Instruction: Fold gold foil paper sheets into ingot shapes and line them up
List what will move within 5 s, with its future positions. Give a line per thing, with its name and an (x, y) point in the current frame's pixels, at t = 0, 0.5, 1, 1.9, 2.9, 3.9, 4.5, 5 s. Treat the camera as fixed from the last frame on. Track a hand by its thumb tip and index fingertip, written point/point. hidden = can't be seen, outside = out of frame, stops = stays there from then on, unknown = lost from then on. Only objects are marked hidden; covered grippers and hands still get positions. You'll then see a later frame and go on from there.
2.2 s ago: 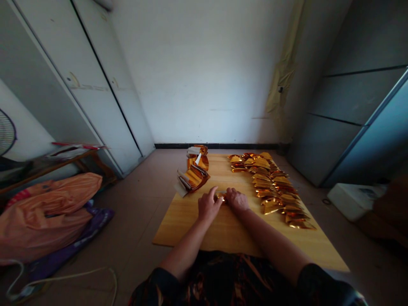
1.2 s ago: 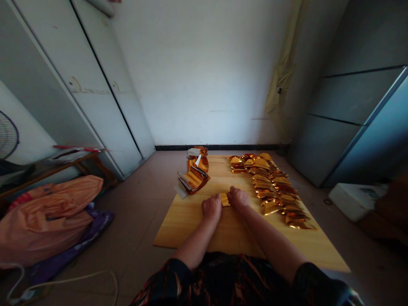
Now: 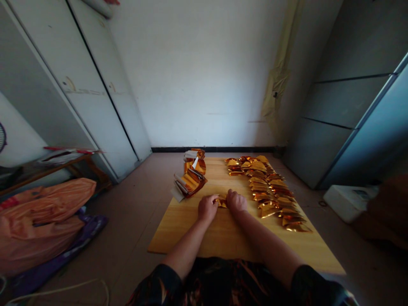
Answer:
left hand: (215, 202)/(218, 196) (215, 200)/(218, 197) (215, 199)/(217, 201) (217, 198)/(218, 200) (216, 205)/(220, 197) (219, 205)/(221, 205) (215, 196)/(217, 190) (215, 196)/(216, 191)
right hand: (226, 198)/(230, 195) (226, 198)/(229, 196) (229, 199)/(230, 195) (232, 196)/(231, 194) (235, 204)/(232, 205) (232, 208)/(229, 206) (231, 195)/(232, 195) (230, 196)/(231, 194)

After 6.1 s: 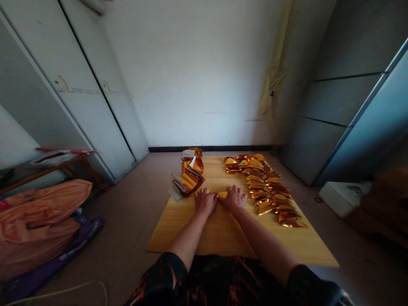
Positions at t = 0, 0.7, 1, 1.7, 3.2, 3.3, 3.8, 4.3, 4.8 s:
left hand: (216, 196)/(217, 194) (211, 197)/(217, 194) (215, 197)/(215, 191) (211, 202)/(215, 203) (212, 203)/(214, 204) (212, 204)/(215, 206) (212, 199)/(212, 202) (213, 196)/(211, 198) (213, 197)/(212, 197)
right hand: (219, 195)/(228, 191) (233, 195)/(229, 193) (231, 193)/(229, 192) (233, 200)/(229, 202) (232, 199)/(228, 200) (232, 201)/(228, 202) (229, 196)/(230, 197) stops

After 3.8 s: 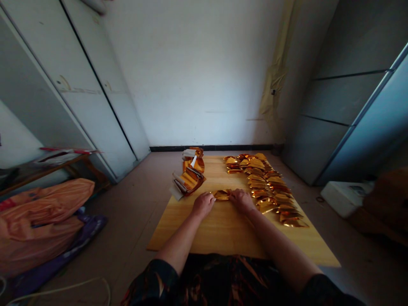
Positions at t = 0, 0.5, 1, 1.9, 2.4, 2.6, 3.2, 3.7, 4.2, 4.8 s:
left hand: (213, 198)/(213, 201) (214, 196)/(212, 197) (214, 197)/(212, 197) (216, 204)/(219, 205) (216, 207)/(218, 205) (216, 205)/(217, 205) (215, 200)/(215, 191) (215, 200)/(215, 193) (213, 202)/(217, 202) (217, 211)/(220, 204)
right hand: (230, 195)/(231, 197) (228, 194)/(230, 194) (228, 194)/(231, 195) (226, 196)/(228, 196) (230, 199)/(228, 196) (233, 196)/(229, 195) (229, 195)/(228, 192) (228, 196)/(226, 194) (230, 200)/(227, 200) (231, 205)/(229, 205)

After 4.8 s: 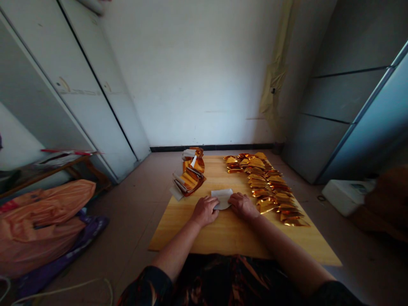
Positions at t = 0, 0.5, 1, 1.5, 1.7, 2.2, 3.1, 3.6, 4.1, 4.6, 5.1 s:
right hand: (232, 205)/(229, 205) (230, 205)/(232, 208) (230, 194)/(226, 183) (228, 195)/(224, 195) (226, 199)/(224, 199) (226, 204)/(222, 203) (233, 209)/(231, 212) (232, 211)/(233, 213) (229, 212)/(229, 212) (232, 208)/(229, 209) (231, 205)/(229, 206)

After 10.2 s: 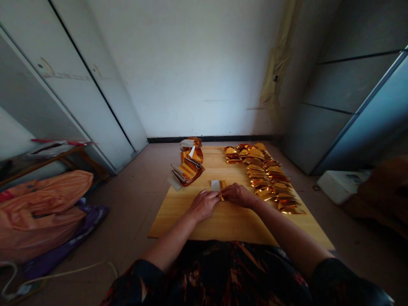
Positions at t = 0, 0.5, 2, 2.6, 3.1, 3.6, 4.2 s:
left hand: (216, 202)/(224, 200) (212, 204)/(222, 200) (217, 210)/(222, 199) (218, 211)/(223, 197) (219, 211)/(223, 200) (221, 211)/(225, 201) (211, 193)/(210, 196)

